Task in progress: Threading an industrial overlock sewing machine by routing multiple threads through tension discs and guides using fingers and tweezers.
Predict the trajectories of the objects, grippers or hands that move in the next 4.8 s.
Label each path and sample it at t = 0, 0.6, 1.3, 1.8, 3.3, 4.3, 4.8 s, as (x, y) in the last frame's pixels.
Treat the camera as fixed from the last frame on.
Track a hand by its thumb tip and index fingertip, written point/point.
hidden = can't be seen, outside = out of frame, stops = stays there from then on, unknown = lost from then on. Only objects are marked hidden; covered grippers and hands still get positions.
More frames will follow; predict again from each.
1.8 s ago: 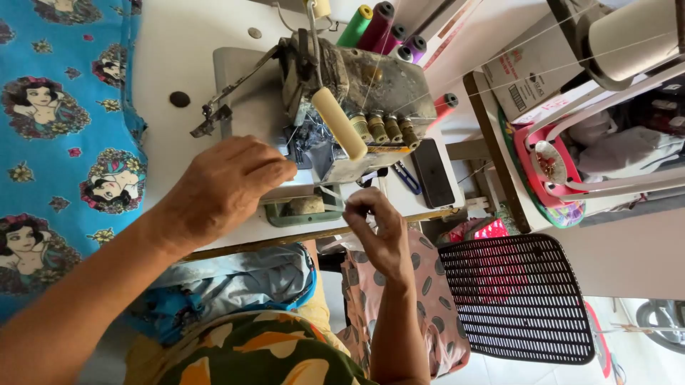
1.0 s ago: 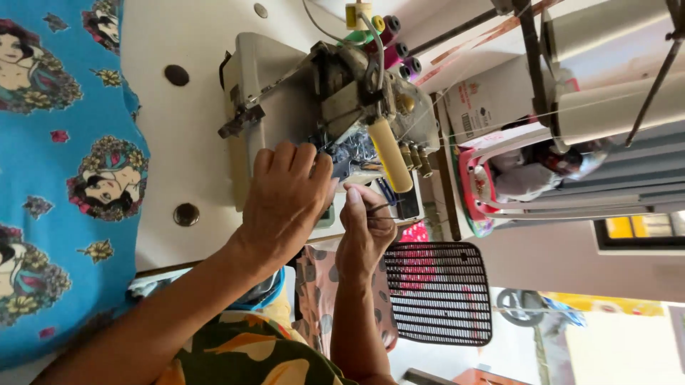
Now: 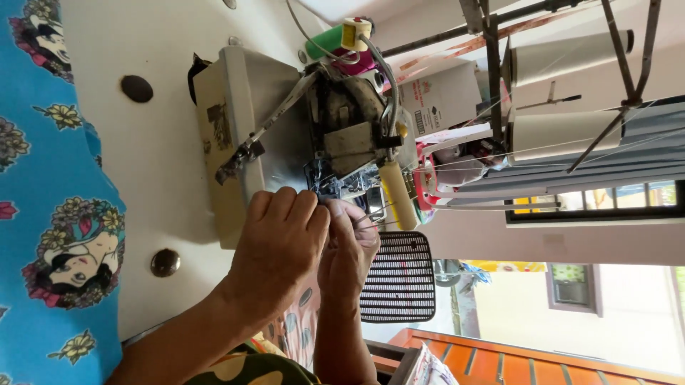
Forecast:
metal tweezers: (364, 221) (379, 253) (377, 285) (371, 267) hidden hidden hidden
white sewing thread: (326, 202) (344, 228) (365, 243) (358, 210) (346, 213) (377, 225) (382, 218)
left hand: (321, 206)/(313, 224) (334, 229)/(342, 230) (339, 257)/(360, 257) (339, 209)/(356, 208) (323, 222)/(341, 224) (349, 251)/(370, 250) (351, 246)/(369, 247)
right hand: (332, 200)/(326, 200) (348, 234)/(346, 232) (364, 255)/(365, 250) (364, 237)/(359, 231) (382, 174)/(386, 172) (390, 171)/(390, 170) (371, 168)/(380, 156)

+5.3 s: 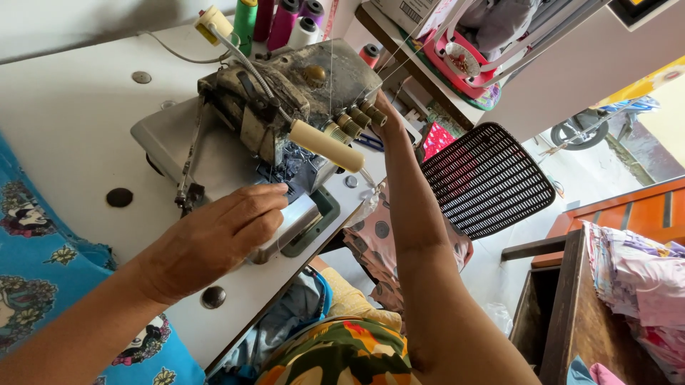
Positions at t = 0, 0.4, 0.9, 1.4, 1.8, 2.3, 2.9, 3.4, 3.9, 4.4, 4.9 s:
metal tweezers: hidden hidden hidden hidden hidden hidden (322, 248) (358, 257) (368, 254) (356, 259) (340, 253)
white sewing thread: (287, 189) (288, 198) (275, 172) (288, 198) (268, 191) (287, 220) (301, 235) (309, 242) (304, 242) (303, 249) (314, 235)
left hand: (272, 228)/(283, 220) (274, 227)/(284, 223) (238, 181)/(257, 189) (246, 205)/(277, 209) (235, 188)/(256, 196) (269, 209)/(280, 216) (295, 234)/(299, 232) (308, 244)/(309, 248) (289, 235)/(311, 222) (300, 250)/(298, 247) (317, 238)/(293, 246)
right hand: (362, 142)/(367, 121) (376, 172)/(380, 151) (380, 179)/(384, 158) (371, 120)/(376, 96) (370, 116)/(375, 92) (412, 163)/(407, 182) (301, 257)/(293, 251) (319, 255)/(319, 257) (310, 259)/(327, 241) (305, 256)/(310, 248) (310, 245)/(311, 240)

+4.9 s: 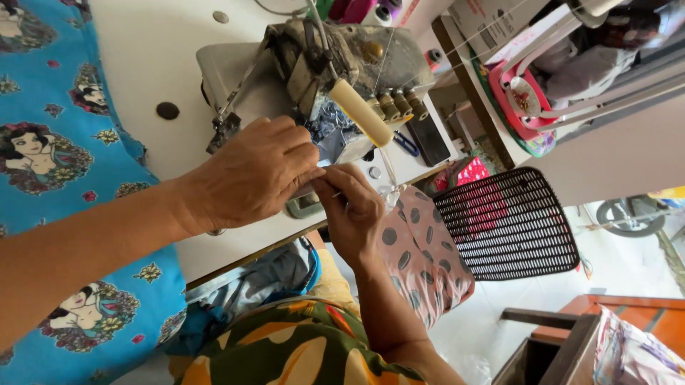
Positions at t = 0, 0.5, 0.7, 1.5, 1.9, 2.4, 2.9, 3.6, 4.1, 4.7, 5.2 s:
metal tweezers: (340, 197) (376, 176) (371, 177) hidden hidden hidden hidden hidden (309, 200) stops
white sewing thread: (322, 171) (337, 160) (332, 167) (302, 146) (294, 146) (290, 147) (293, 147) (290, 138) (299, 142) stops
left hand: (323, 173)/(300, 173) (328, 166)/(344, 140) (324, 175)/(335, 163) (294, 147)/(289, 163) (283, 142)/(279, 158) (278, 142)/(280, 159) (283, 142)/(281, 159) (283, 139)/(290, 152) (296, 145)/(304, 151) (292, 144)/(301, 148) (290, 143)/(302, 148)
right hand: (315, 180)/(317, 176) (337, 169)/(335, 171) (331, 174)/(327, 169) (410, 87)/(405, 90) (405, 96)/(400, 99) (403, 104)/(404, 103) (405, 97)/(405, 101) (371, 193)/(344, 208) (309, 204)/(300, 199) (307, 196)/(296, 198) (309, 192)/(299, 197)

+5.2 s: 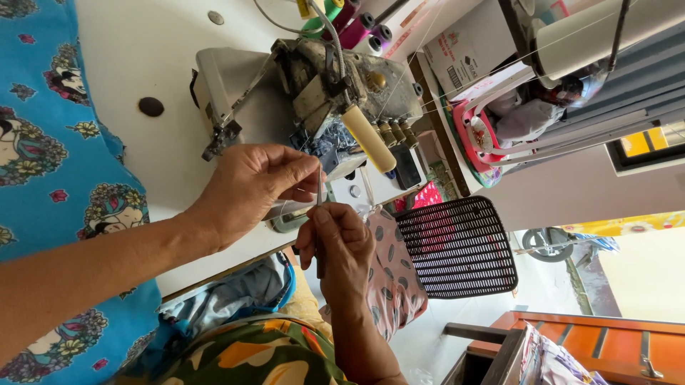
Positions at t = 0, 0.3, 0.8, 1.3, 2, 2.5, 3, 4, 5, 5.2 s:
metal tweezers: (320, 219) (343, 193) (346, 193) (341, 190) (338, 189) (337, 189) (334, 193) (323, 191) (320, 193) (320, 199)
white sewing thread: (320, 163) (324, 144) (323, 145) (319, 143) (318, 143) (319, 144) (319, 146) (317, 148) (317, 148) (312, 151)
left hand: (313, 163)/(320, 168) (302, 150)/(310, 154) (298, 151)/(309, 157) (298, 153)/(306, 157) (298, 151)/(306, 157) (298, 153)/(307, 157) (299, 153)/(307, 158) (299, 156)/(308, 161) (299, 155)/(308, 159) (301, 156)/(307, 154)
right hand: (322, 212)/(311, 215) (344, 184)/(332, 188) (346, 180)/(337, 184) (341, 178)/(332, 183) (339, 178)/(330, 181) (337, 178)/(328, 182) (337, 181)/(327, 183) (328, 180)/(318, 180) (324, 176)/(317, 178) (326, 185)/(316, 184)

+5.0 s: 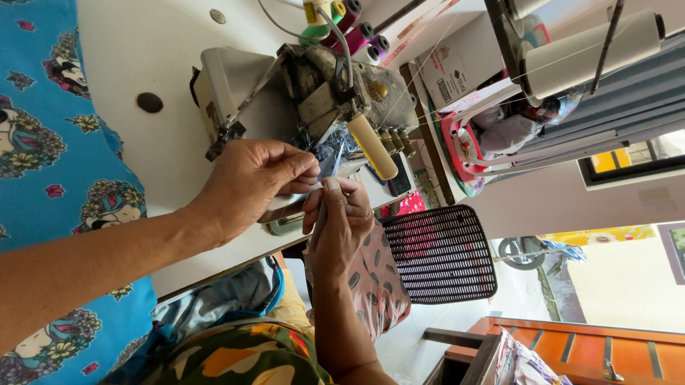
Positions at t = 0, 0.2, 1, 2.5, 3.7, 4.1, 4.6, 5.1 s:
metal tweezers: (326, 196) (326, 202) (319, 219) (337, 197) stops
right hand: (331, 180)/(324, 181) (333, 188)/(323, 187) (322, 210)/(311, 211) (342, 187)/(330, 188) (341, 182)/(332, 183) (340, 182)/(331, 184) (340, 183)/(332, 185) (338, 188)/(327, 187)

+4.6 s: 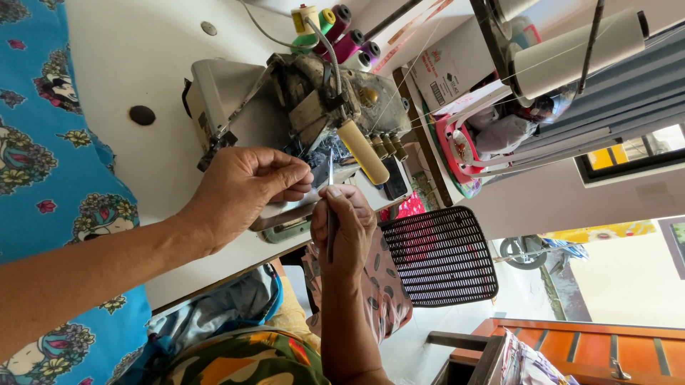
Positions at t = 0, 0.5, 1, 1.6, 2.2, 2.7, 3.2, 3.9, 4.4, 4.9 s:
left hand: (303, 168)/(308, 167) (306, 167)/(310, 166) (307, 169)/(311, 167) (311, 167)/(314, 168) (318, 163)/(319, 166) stops

